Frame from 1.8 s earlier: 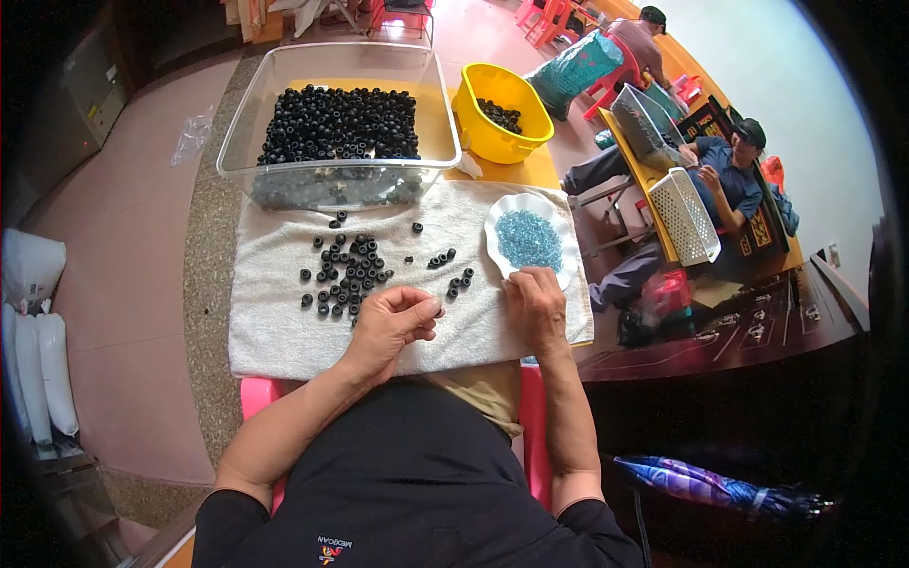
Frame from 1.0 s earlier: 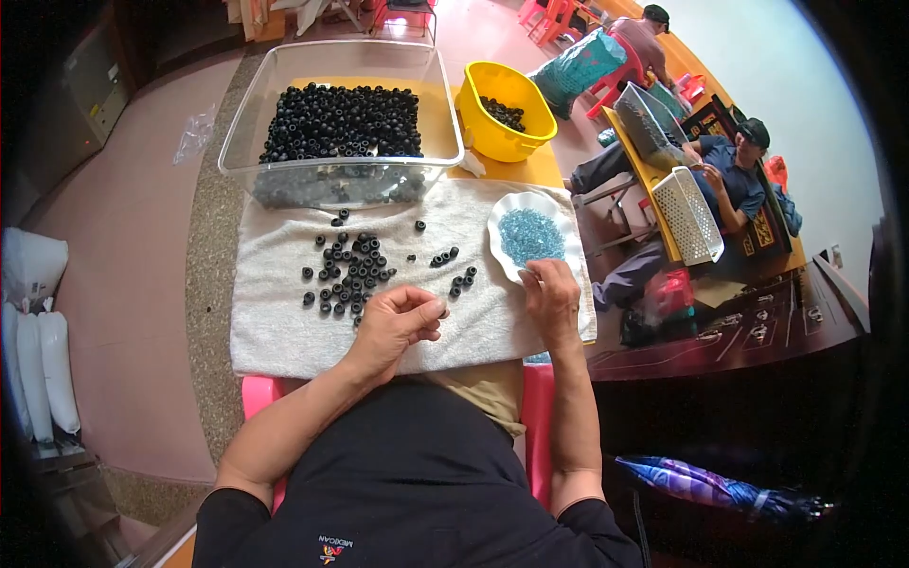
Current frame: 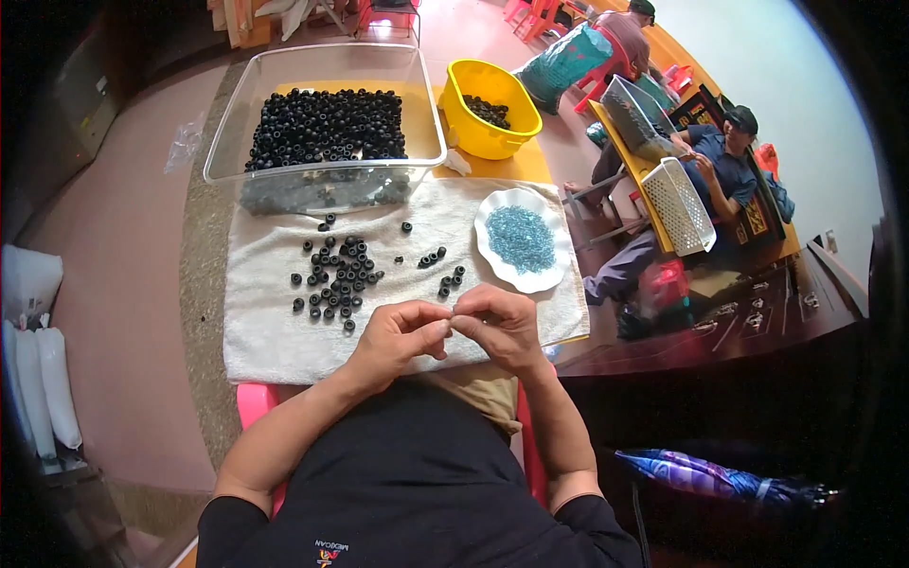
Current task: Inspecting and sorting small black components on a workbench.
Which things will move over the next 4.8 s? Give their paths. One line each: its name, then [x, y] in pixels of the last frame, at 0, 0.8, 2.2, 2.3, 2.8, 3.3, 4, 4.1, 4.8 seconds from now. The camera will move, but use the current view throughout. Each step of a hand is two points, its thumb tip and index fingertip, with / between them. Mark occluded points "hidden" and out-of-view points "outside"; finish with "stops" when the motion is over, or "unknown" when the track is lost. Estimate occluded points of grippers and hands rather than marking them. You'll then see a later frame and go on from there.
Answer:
left hand: [440, 325]/[451, 316] [442, 329]/[442, 325] [440, 328]/[440, 329] [439, 327]/[438, 327] [436, 322]/[441, 321] [438, 318]/[443, 321] [430, 309]/[428, 311] [427, 305]/[426, 307] [418, 294]/[418, 293]
right hand: [457, 322]/[460, 313] [450, 322]/[444, 318] [469, 305]/[469, 292] [497, 280]/[498, 270] [453, 336]/[444, 313] [451, 322]/[450, 317] [442, 326]/[440, 316] [443, 324]/[439, 314] [411, 275]/[405, 269]

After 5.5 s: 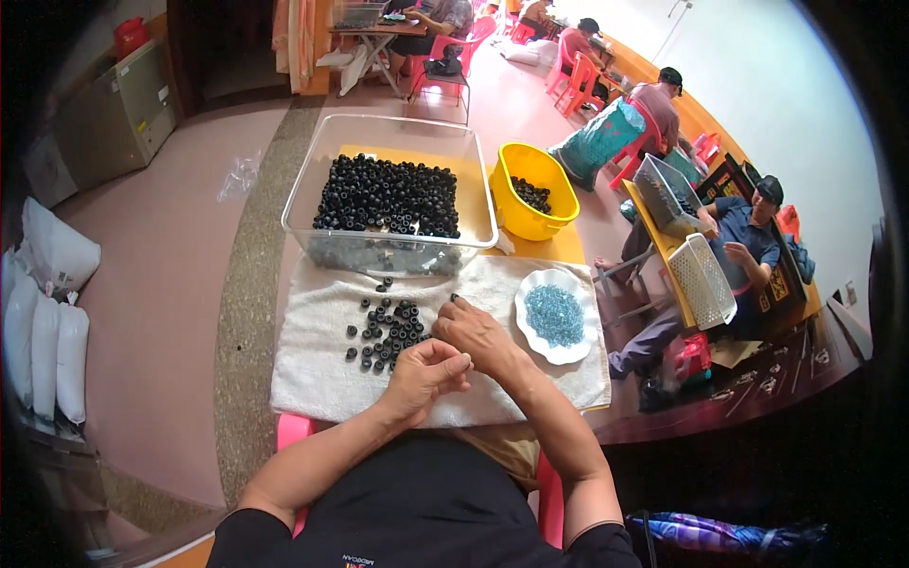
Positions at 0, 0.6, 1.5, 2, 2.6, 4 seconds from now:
right hand: [450, 340]/[446, 334] [445, 347]/[439, 330] [483, 328]/[482, 324] [476, 361]/[476, 356] [477, 367]/[479, 361] [466, 375]/[474, 359]

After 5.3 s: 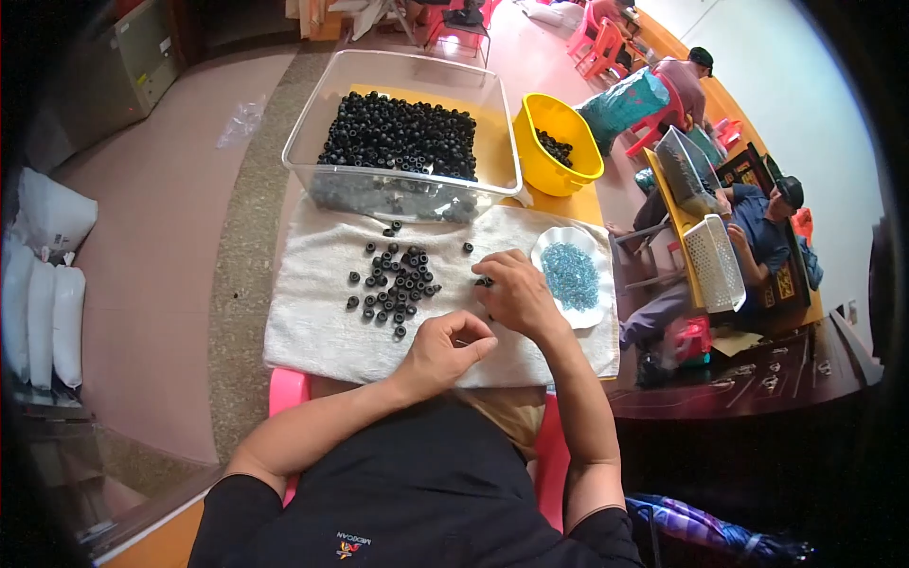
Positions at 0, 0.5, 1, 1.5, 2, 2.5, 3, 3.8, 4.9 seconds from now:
small black ring component: [480, 281] [480, 295] [479, 309] [473, 306] [459, 296] [464, 302] [468, 306] [474, 313] [487, 318]
left hand: [491, 343]/[488, 339] [487, 339]/[484, 336] [468, 305]/[475, 302] [466, 306]/[467, 299] [452, 293]/[454, 288] [457, 300]/[459, 296] unknown
right hand: [484, 287]/[483, 270] [488, 284]/[484, 275] [482, 313]/[482, 303] [489, 300]/[490, 297] [510, 295]/[509, 283] [573, 293]/[572, 285] [557, 299]/[558, 292] [551, 311]/[554, 309] [494, 320]/[491, 318]

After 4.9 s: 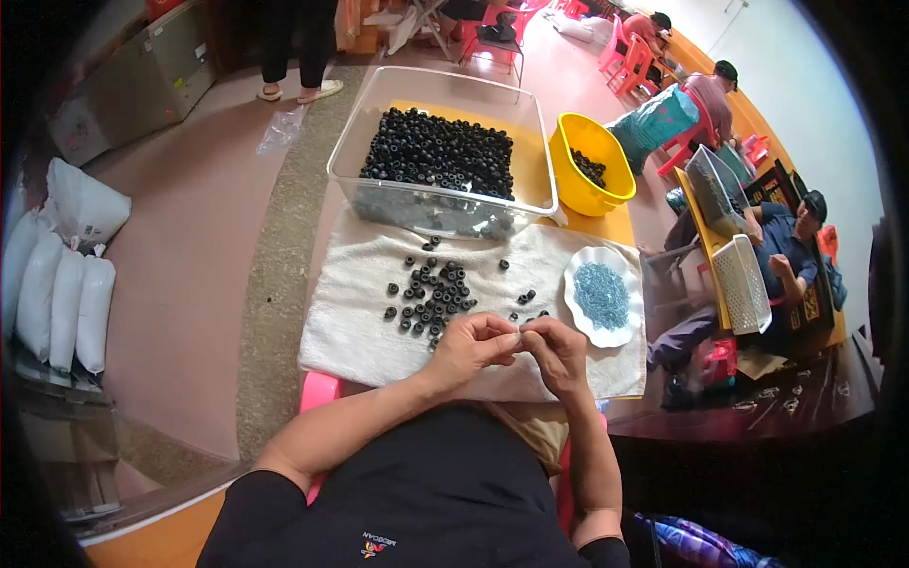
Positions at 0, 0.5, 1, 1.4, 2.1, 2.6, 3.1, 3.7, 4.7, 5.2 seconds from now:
small black ring component: [514, 315] [514, 315] [514, 315] [514, 315] [514, 315] [515, 317] [515, 320] [514, 318] [523, 333] [516, 337]
small black ring component: [520, 334] [522, 345] [519, 343] [516, 334] [501, 313] [500, 313] [505, 317] [518, 347] hidden hidden
left hand: [514, 338]/[517, 335] [517, 348]/[522, 345] [513, 340]/[514, 339] [510, 334]/[512, 331] [492, 309]/[491, 306] [492, 307]/[490, 305] [497, 314]/[494, 313] [512, 343]/[524, 333] [511, 341]/[513, 334] [513, 342]/[511, 336]
right hand: [526, 336]/[524, 334] [528, 339]/[524, 342] [522, 347]/[519, 344] [517, 342]/[514, 336] [537, 323]/[538, 312] [518, 324]/[519, 318] [517, 329]/[519, 321] [518, 327]/[515, 317] [530, 336]/[528, 329] [521, 347]/[520, 340]

